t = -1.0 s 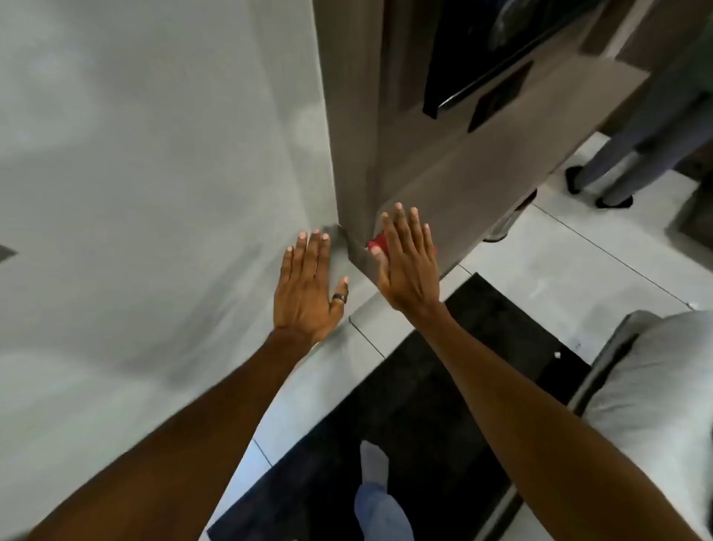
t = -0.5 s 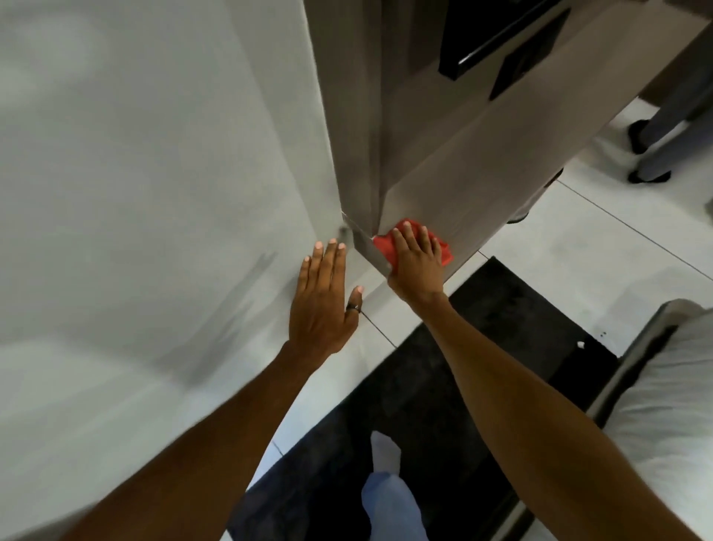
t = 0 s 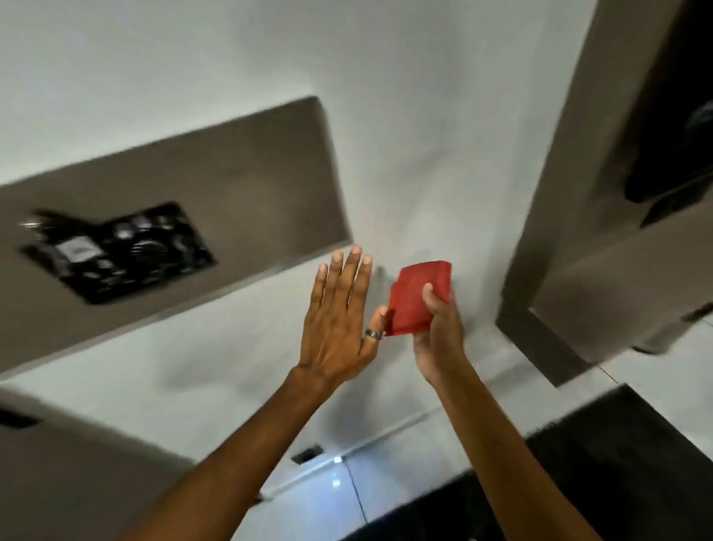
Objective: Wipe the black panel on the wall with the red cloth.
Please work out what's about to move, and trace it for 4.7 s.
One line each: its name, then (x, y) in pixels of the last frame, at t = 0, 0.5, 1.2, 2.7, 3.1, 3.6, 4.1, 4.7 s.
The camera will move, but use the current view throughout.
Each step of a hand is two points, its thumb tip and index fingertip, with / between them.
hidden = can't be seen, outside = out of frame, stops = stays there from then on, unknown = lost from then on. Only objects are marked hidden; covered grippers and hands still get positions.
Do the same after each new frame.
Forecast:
red cloth: (419, 297) (155, 234) (170, 238) (166, 219) (174, 233) (174, 239) (189, 258) (154, 225)
left hand: (380, 304)/(360, 254) (35, 272)/outside (42, 261)/outside stops
right hand: (421, 283)/(429, 275) (104, 266)/(127, 204) (149, 255)/(145, 216) (147, 244)/(140, 201) (157, 259)/(143, 224) (145, 261)/(142, 223) (163, 282)/(157, 247) (126, 250)/(122, 207)

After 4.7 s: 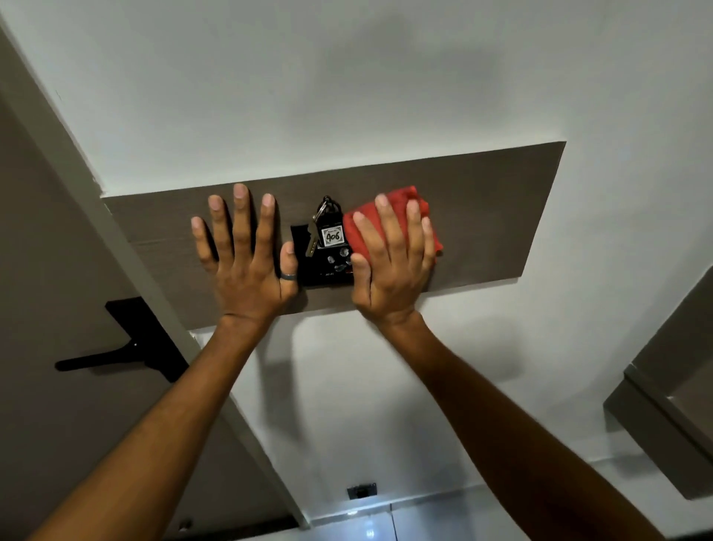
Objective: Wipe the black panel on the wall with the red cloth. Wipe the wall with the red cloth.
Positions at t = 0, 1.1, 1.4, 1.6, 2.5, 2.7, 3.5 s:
red cloth: (391, 226) (341, 255) (336, 261) (356, 258) (398, 228) (390, 229) (652, 382)
left hand: (280, 239)/(256, 196) (274, 245)/(252, 201) (274, 243)/(252, 199) (272, 243)/(252, 200) (274, 242)/(253, 200) (274, 241)/(257, 197) (585, 352)/(572, 311)
right hand: (361, 243)/(363, 206) (306, 272)/(316, 234) (309, 264)/(328, 230) (339, 261)/(358, 227) (371, 231)/(380, 204) (359, 249)/(363, 211) (702, 362)/(645, 354)

